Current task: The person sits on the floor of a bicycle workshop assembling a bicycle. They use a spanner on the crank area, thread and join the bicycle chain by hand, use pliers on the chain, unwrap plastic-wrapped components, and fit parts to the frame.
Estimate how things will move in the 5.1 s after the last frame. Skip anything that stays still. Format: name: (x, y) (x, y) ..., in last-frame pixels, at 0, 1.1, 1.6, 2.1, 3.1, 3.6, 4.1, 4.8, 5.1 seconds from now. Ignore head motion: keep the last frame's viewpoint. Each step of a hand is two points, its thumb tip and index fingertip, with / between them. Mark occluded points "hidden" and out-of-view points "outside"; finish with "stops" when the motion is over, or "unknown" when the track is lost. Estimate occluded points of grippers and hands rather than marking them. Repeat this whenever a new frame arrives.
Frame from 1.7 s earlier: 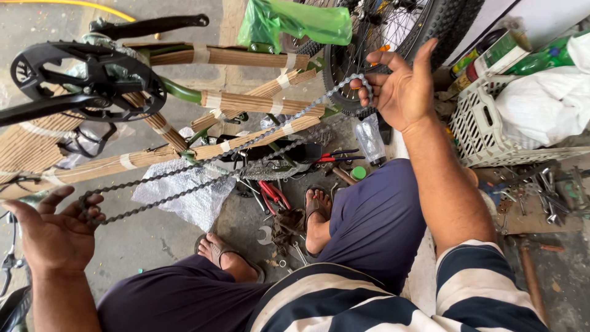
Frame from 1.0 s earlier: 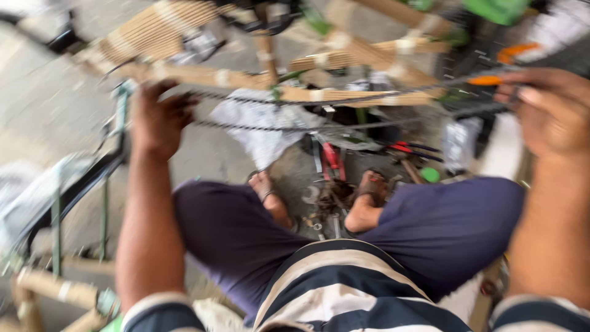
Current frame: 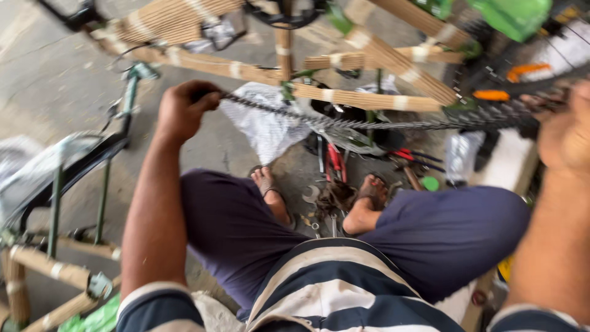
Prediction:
bicycle chain: (378, 124) (376, 103) (352, 103) (327, 113) (303, 148) (397, 85) (410, 120) (293, 115) (272, 119)
left hand: (218, 99)/(218, 91) (156, 56)/(200, 71) (182, 73)/(187, 84) (161, 72)/(170, 84) (325, 84)/(316, 82) (310, 133)/(302, 121) (286, 118)/(290, 105) (303, 115)/(301, 109) (270, 99)/(269, 93)

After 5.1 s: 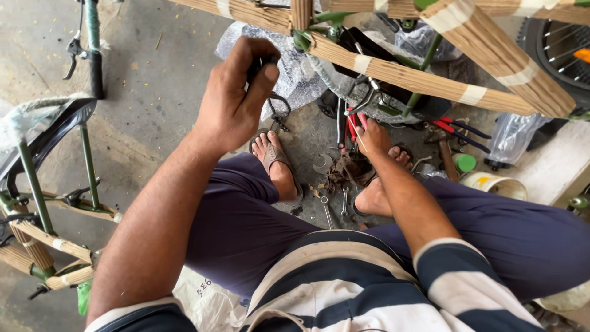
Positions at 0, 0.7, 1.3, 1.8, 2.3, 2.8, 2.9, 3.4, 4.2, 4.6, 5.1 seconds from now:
bicycle chain: (274, 100) (253, 93) (257, 103) (255, 128) (260, 133) (260, 140) (265, 130) (286, 113) (291, 126) (293, 128) (294, 132)
red-handled combination pliers: (358, 120) (298, 174) (320, 161) (312, 164) (317, 169) (317, 192) (322, 168) (316, 179) (319, 184) stops
left hand: (272, 70)/(271, 58) (256, 40)/(264, 15) (274, 60)/(283, 33) (282, 73)/(293, 48) (286, 73)/(294, 50) (292, 82)/(300, 58) (287, 74)/(293, 50) (297, 68)/(299, 51) (313, 89)/(308, 71) (317, 91)/(308, 72) (312, 88)/(304, 75)
right hand: (355, 123)/(365, 121) (331, 194)/(317, 155) (326, 165)/(319, 156) (339, 170)/(317, 145) (345, 173)/(320, 148) (372, 181)/(336, 186) (358, 173)/(328, 170) (315, 156)/(319, 148) (323, 91)/(329, 77) (326, 94)/(329, 91) (325, 87)/(325, 82)

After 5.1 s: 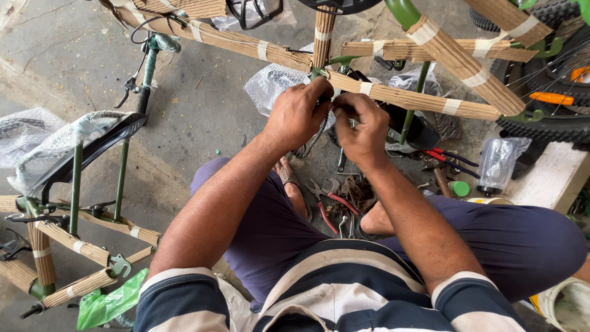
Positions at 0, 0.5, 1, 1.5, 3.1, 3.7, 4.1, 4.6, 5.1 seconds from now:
bicycle chain: (313, 140) (315, 140) (316, 143) (312, 136) (305, 134) (299, 148) (310, 131) (232, 91) (303, 45)
left hand: (329, 105)/(324, 95) (327, 111)/(326, 95) (326, 99)/(320, 101) (312, 106)/(311, 100) (298, 120)/(302, 110) (303, 102)/(305, 92) unknown
right hand: (339, 104)/(339, 100) (332, 107)/(334, 100) (333, 100)/(333, 101) (313, 111)/(317, 107) (317, 139)/(316, 135) (333, 126)/(331, 128) (560, 81)/(556, 72) (412, 92)/(406, 79) (374, 34)/(375, 30)

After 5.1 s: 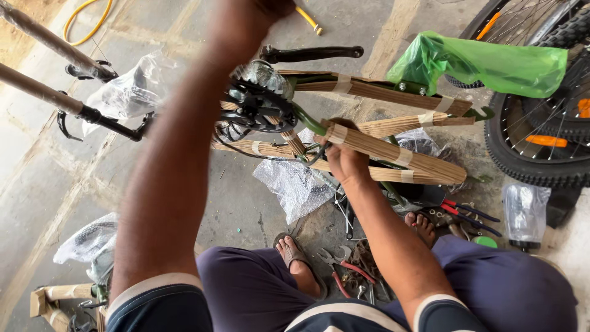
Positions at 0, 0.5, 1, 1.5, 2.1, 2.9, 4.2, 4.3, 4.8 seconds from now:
bicycle chain: (267, 155) (297, 157) (288, 159) (287, 120) (219, 176) (263, 174) (282, 165) (284, 166) (289, 163)
left hand: (293, 23)/(294, 14) (313, 102)/(321, 88) (313, 84)/(314, 86) (267, 22)/(264, 11) (150, 167)/(147, 165) (220, 205)/(216, 198) (242, 235)/(225, 219) (243, 236)/(226, 220) (245, 236)/(230, 222)
right hand: (331, 130)/(331, 126) (326, 108)/(326, 97) (330, 112)/(324, 103) (298, 77)/(305, 50) (285, 157)/(275, 151) (330, 227)/(329, 225) (239, 219)/(232, 217) (241, 220)/(235, 218) (255, 228)/(245, 222)

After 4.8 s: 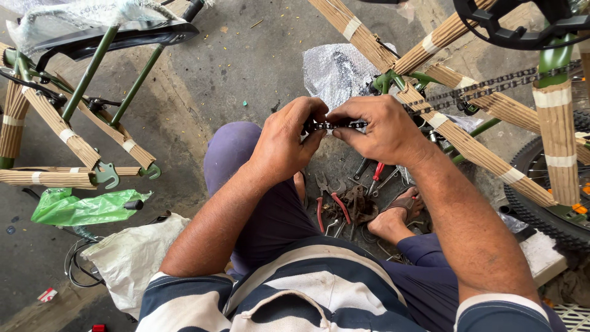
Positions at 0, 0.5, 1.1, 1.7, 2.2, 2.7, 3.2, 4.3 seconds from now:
bicycle chain: (461, 96) (460, 98) (462, 97) (397, 111) (442, 95) (435, 93) (456, 92) (455, 94)
left hand: (321, 134)/(323, 110) (324, 134)/(323, 111) (329, 130)/(330, 116) (342, 99)/(337, 85) (332, 95)/(327, 83) (345, 95)/(337, 79) (353, 121)/(356, 108) (357, 120)/(356, 110)
right hand: (337, 133)/(331, 119) (336, 133)/(335, 118) (336, 124)/(340, 114) (349, 166)/(345, 165) (336, 159)/(335, 160) (346, 140)/(346, 134) (362, 119)/(364, 111) (341, 141)/(340, 136)

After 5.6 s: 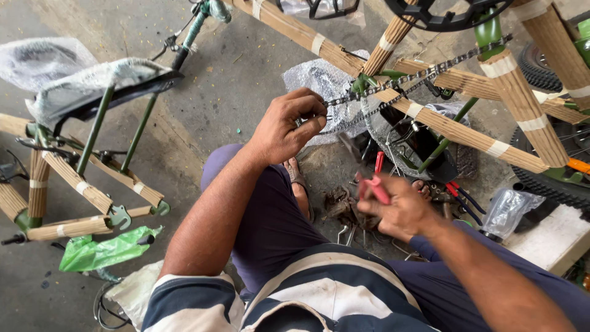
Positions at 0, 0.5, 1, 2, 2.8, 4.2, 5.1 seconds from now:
bicycle chain: (410, 81) (409, 86) (411, 86) (411, 87) (407, 120) (471, 129) (464, 130)
red-handled combination pliers: (366, 175) (387, 132) (385, 134) (369, 178) (340, 226) stops
left hand: (320, 123)/(321, 116) (323, 132)/(325, 125) (324, 129)/(324, 125) (323, 126)/(325, 121) (345, 184)/(344, 178) (492, 219)/(496, 217) (487, 219)/(492, 214)
right hand: (360, 207)/(360, 194) (398, 147)/(405, 120) (399, 143)/(402, 120) (369, 193)/(367, 180) (355, 183)/(353, 176) (522, 228)/(529, 225) (516, 219)/(523, 217)

